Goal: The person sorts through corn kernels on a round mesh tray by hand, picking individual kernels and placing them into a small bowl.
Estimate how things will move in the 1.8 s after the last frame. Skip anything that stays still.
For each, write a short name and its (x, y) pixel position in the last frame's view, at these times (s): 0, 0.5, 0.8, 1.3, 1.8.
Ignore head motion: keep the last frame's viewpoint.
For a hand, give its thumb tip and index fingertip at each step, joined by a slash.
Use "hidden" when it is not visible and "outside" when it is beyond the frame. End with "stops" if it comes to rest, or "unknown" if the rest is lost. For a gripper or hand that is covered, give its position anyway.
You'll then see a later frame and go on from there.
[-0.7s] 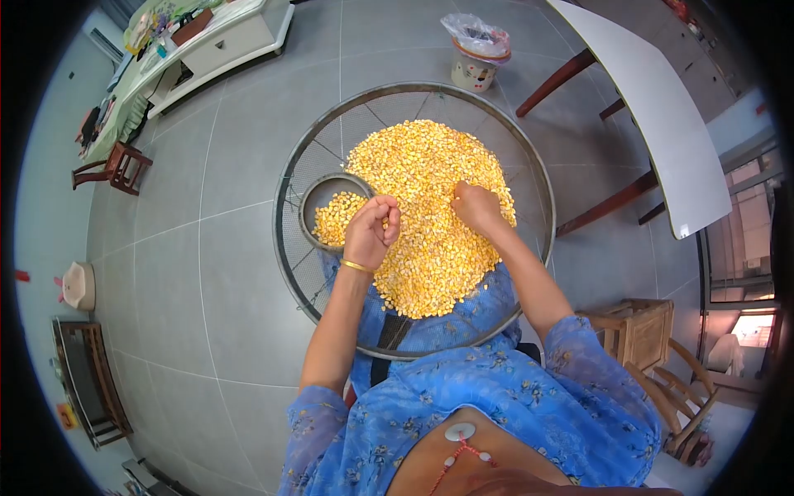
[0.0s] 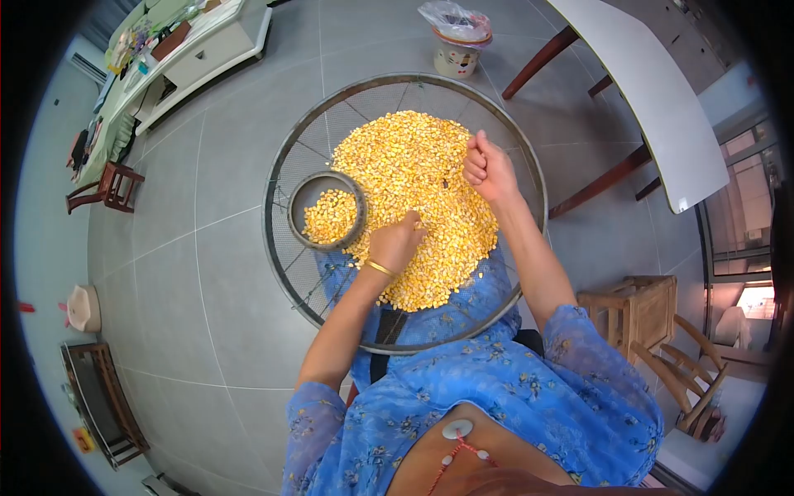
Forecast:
left hand: (422, 232)/(414, 221) (422, 225)/(415, 222) (400, 221)/(392, 217) (397, 204)/(397, 212) (327, 189)/(340, 206)
right hand: (483, 134)/(473, 142) (438, 177)/(441, 176) (430, 185)/(432, 185) (419, 181)/(421, 183) (437, 163)/(433, 176)

